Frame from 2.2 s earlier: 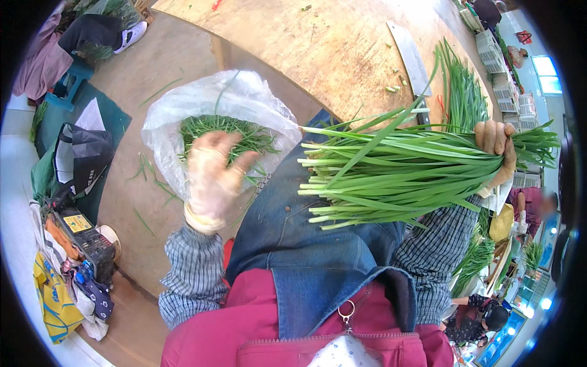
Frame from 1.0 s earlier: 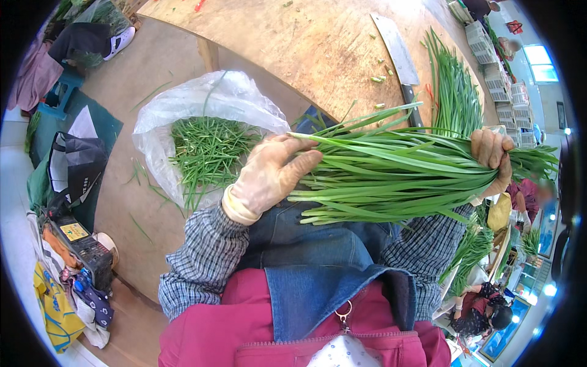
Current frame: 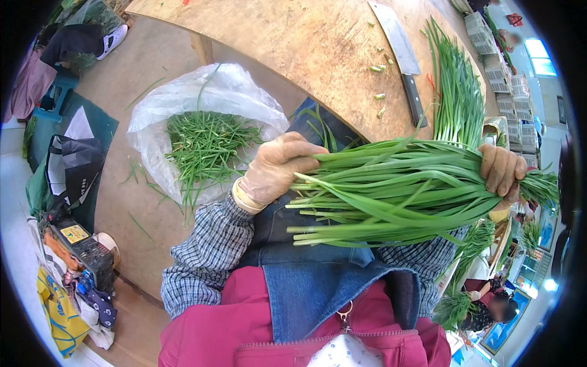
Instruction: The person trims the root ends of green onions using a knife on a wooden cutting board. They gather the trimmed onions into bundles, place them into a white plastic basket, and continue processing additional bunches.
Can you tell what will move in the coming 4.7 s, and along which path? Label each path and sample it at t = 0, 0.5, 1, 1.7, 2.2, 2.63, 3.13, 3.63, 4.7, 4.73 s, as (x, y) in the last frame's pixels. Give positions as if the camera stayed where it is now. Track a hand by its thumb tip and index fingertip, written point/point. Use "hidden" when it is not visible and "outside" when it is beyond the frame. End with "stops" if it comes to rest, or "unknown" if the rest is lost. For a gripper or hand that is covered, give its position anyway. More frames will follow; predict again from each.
left hand: (313, 166)/(323, 158) (257, 164)/(251, 148) (250, 150)/(250, 156) (310, 195)/(302, 186) (308, 185)/(299, 168) (312, 198)/(308, 190) (203, 173)/(201, 177) (313, 191)/(328, 179) (295, 196)/(311, 184) (277, 194)/(293, 181)
right hand: (519, 194)/(522, 176) (515, 192)/(519, 176) (518, 195)/(519, 176) (517, 195)/(518, 179) (514, 192)/(516, 175) (514, 196)/(518, 179) (512, 196)/(516, 178) (512, 191)/(514, 174) stops

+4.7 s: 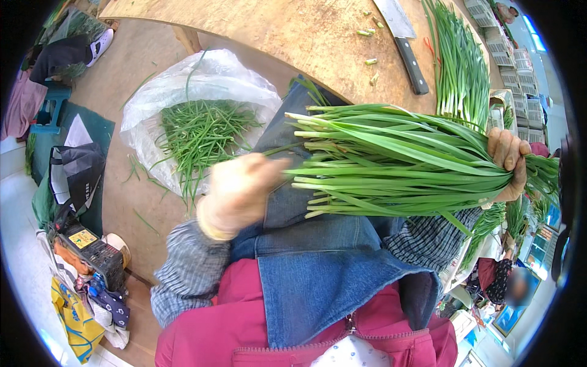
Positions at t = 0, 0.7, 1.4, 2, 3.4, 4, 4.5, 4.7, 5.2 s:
bunch of green onions: (417, 161) (424, 162) (422, 161) (420, 163) (421, 170) (422, 171) (421, 208) (421, 215) (418, 225)
left hand: (266, 176)/(281, 161) (335, 153)/(341, 145) (220, 141)/(218, 138) (219, 149)/(225, 139) (323, 154)/(328, 143) (311, 163)/(312, 125) (211, 155)/(220, 131) (320, 167)/(354, 154) (322, 183)/(378, 167)
right hand: (524, 164)/(526, 144) (526, 170)/(529, 149) (523, 165)/(524, 144) (522, 168)/(523, 149) (523, 176)/(525, 160) (526, 182)/(527, 167) (521, 248)/(524, 248) (530, 266)/(522, 268) (523, 288)/(518, 291)

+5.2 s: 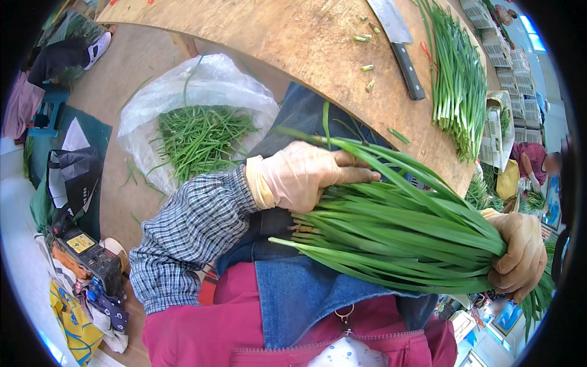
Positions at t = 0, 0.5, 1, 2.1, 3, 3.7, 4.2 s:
bunch of green onions: (415, 231) (413, 236) (415, 232) (414, 229) (415, 224) (416, 220) (416, 216)
left hand: (319, 189)/(375, 174) (291, 215)/(297, 200) (217, 165)/(230, 140) (238, 154)/(248, 132) (321, 205)/(327, 192) (320, 209)/(330, 196) (315, 207)/(316, 200)
right hand: (519, 292)/(514, 295) (521, 294)/(513, 299) (522, 291)/(515, 297) (523, 292)/(515, 297) (513, 285)/(516, 284) (514, 281)/(517, 278) (512, 275)/(517, 273)

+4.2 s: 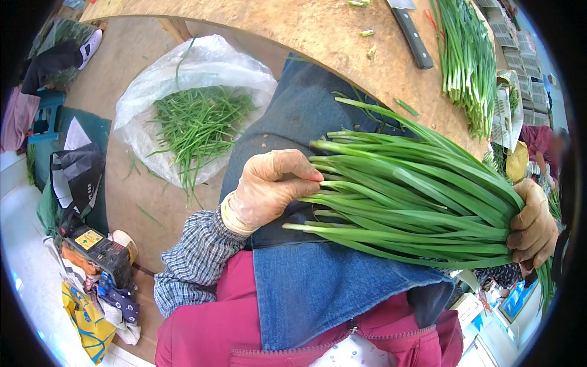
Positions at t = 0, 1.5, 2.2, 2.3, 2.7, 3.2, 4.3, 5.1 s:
bunch of green onions: (427, 197) (424, 196) (429, 191) (429, 192) (431, 190) (438, 187) (431, 182) (433, 180)
left hand: (314, 188)/(315, 180) (259, 154)/(252, 157) (339, 161)/(337, 152) (335, 159)/(336, 153) (342, 163)/(352, 147) (349, 165)/(364, 152) (220, 154)/(213, 145) (341, 150)/(336, 144)
right hand: (526, 269)/(532, 268) (528, 264)/(532, 259) (527, 259)/(535, 250) (526, 260)/(534, 250) (527, 258)/(538, 242) (530, 252)/(542, 232) (529, 243)/(541, 219) (532, 238)/(543, 217)

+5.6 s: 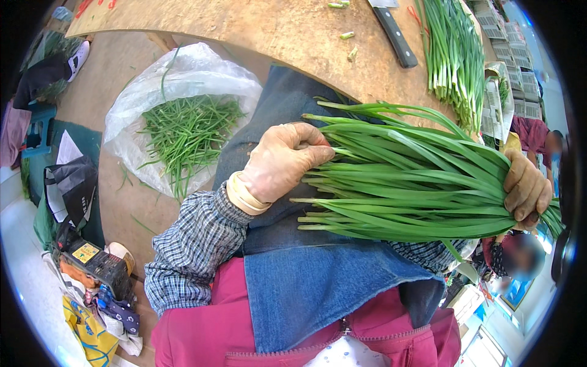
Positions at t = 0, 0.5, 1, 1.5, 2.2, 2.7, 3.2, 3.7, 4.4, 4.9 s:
bunch of green onions: (424, 181) (424, 179) (421, 176) (422, 178) (341, 80) (274, 17) (280, 23) (284, 19) (290, 24) (291, 22)
left hand: (328, 156)/(325, 151) (233, 132)/(237, 140) (314, 160)/(314, 151) (290, 137)/(287, 120) (192, 135)/(246, 101) (132, 151)/(142, 147) (187, 98)/(182, 89) (187, 81)/(177, 61) (109, 148)/(106, 130) (166, 79)/(162, 93)
right hand: (526, 229)/(537, 208) (532, 217)/(540, 196) (528, 215)/(537, 196) (527, 224)/(539, 205) unknown

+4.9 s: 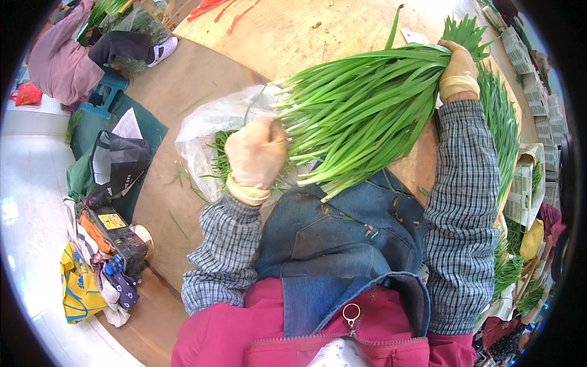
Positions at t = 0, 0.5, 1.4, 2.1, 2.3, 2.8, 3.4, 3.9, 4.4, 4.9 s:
bunch of green onions: (371, 101) (374, 104) (377, 100) (371, 89) (367, 87) (367, 89) (364, 88) (359, 90) hidden hidden
left hand: (273, 123)/(265, 132) (301, 135)/(299, 131) (297, 134)/(294, 130) (294, 129)/(289, 110) (218, 124)/(220, 126) (306, 133)/(301, 122) (320, 133)/(318, 126) (238, 160)/(232, 162) (327, 139)/(317, 140) (236, 171)/(228, 174)
right hand: (443, 40)/(434, 38) (446, 58)/(441, 46) (447, 61)/(444, 41) (437, 52)/(435, 45) (434, 61)/(438, 55) (433, 66)/(436, 59) (436, 62)/(435, 56) (438, 62)/(435, 49) unknown

